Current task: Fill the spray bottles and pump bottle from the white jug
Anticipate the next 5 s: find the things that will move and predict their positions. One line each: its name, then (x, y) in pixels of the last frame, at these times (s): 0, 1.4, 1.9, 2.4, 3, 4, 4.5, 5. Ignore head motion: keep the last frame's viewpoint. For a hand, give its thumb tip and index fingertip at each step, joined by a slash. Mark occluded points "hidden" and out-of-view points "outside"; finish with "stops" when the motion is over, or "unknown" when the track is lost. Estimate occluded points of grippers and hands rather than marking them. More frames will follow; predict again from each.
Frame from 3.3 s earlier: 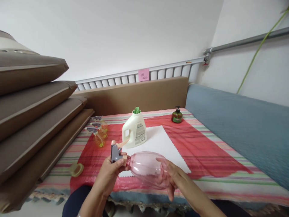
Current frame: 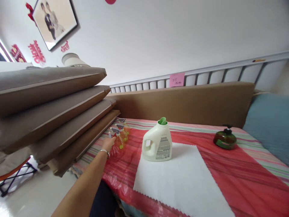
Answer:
dark green round bottle: (225, 139) (223, 134) hidden hidden (188, 177) (206, 174) (204, 174) (202, 175)
black pump head with white tube: (228, 129) (226, 125) hidden hidden (173, 158) (191, 149) (185, 149) (186, 152)

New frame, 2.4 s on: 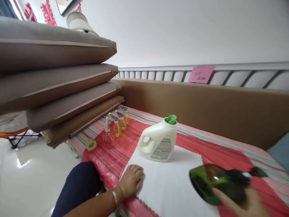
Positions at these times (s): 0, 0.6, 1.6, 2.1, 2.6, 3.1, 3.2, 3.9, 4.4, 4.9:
dark green round bottle: hidden (187, 202) (209, 202) (206, 200) (203, 201) (203, 204) (203, 204) (191, 196) (197, 197) (210, 197)
black pump head with white tube: hidden (191, 188) (256, 193) (234, 185) (239, 193) (246, 202) (249, 202) (217, 177) (171, 156) (160, 146)
left hand: (141, 182)/(146, 176) (182, 206)/(174, 171) (205, 177)/(198, 161) (198, 173)/(191, 157) (198, 175)/(191, 157) (201, 179)/(193, 164) (203, 178)/(192, 157) (188, 160)/(181, 151) (162, 139)/(158, 136) unknown

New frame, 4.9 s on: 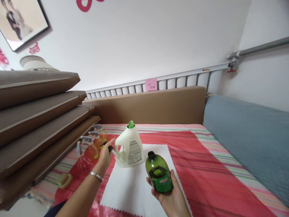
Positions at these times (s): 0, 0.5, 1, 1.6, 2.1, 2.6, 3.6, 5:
dark green round bottle: (158, 172) (167, 167) (184, 162) (188, 159) (182, 152) (178, 145) (172, 139) (153, 138)
black pump head with white tube: (114, 149) (119, 148) (123, 149) (117, 158) (119, 162) (120, 162) (120, 163) (118, 166)
white jug with green spout: (130, 146) (132, 145) (134, 145) (125, 160) (128, 164) (129, 164) (130, 165) (132, 166)
right hand: (169, 169)/(158, 167) (177, 164)/(168, 162) (196, 159)/(185, 157) (203, 156)/(192, 155) (189, 144)/(183, 144) (180, 137)/(181, 133) (168, 137)/(173, 121) (151, 144)/(149, 122)

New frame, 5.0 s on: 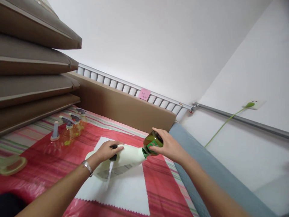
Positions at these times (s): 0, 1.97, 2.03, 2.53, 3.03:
dark green round bottle: (153, 143) (140, 174) (139, 174) (129, 182) (117, 177)
black pump head with white tube: (112, 159) hidden (101, 138) (96, 160) (97, 160)
white jug with green spout: (120, 160) (118, 136) stops
right hand: (151, 148)/(152, 130) (149, 169)/(139, 168) (147, 170)/(137, 169) (138, 181)/(128, 180) (124, 175)/(118, 174)

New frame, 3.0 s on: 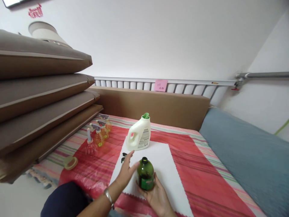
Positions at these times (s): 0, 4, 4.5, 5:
dark green round bottle: (146, 175) (136, 170) stops
left hand: (137, 162)/(134, 151) outside (124, 170)/(127, 170) (115, 142)/(117, 147)

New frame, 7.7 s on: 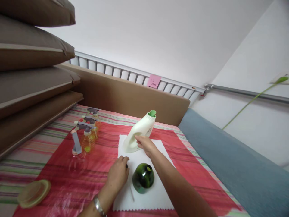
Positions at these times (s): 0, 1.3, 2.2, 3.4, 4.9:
dark green round bottle: (143, 178) (145, 177) (137, 163) (137, 166) (137, 166)
white jug with green spout: (140, 132) (193, 140) (198, 184) (197, 189) (199, 184)
left hand: (127, 167)/(129, 160) (141, 189)/(139, 171) (139, 174)/(137, 153) (137, 178)/(138, 156) (141, 181)/(138, 155)
right hand: (135, 135)/(135, 137) (192, 136)/(194, 135) (214, 185)/(230, 207) (188, 178)/(188, 173) (189, 174)/(191, 167)

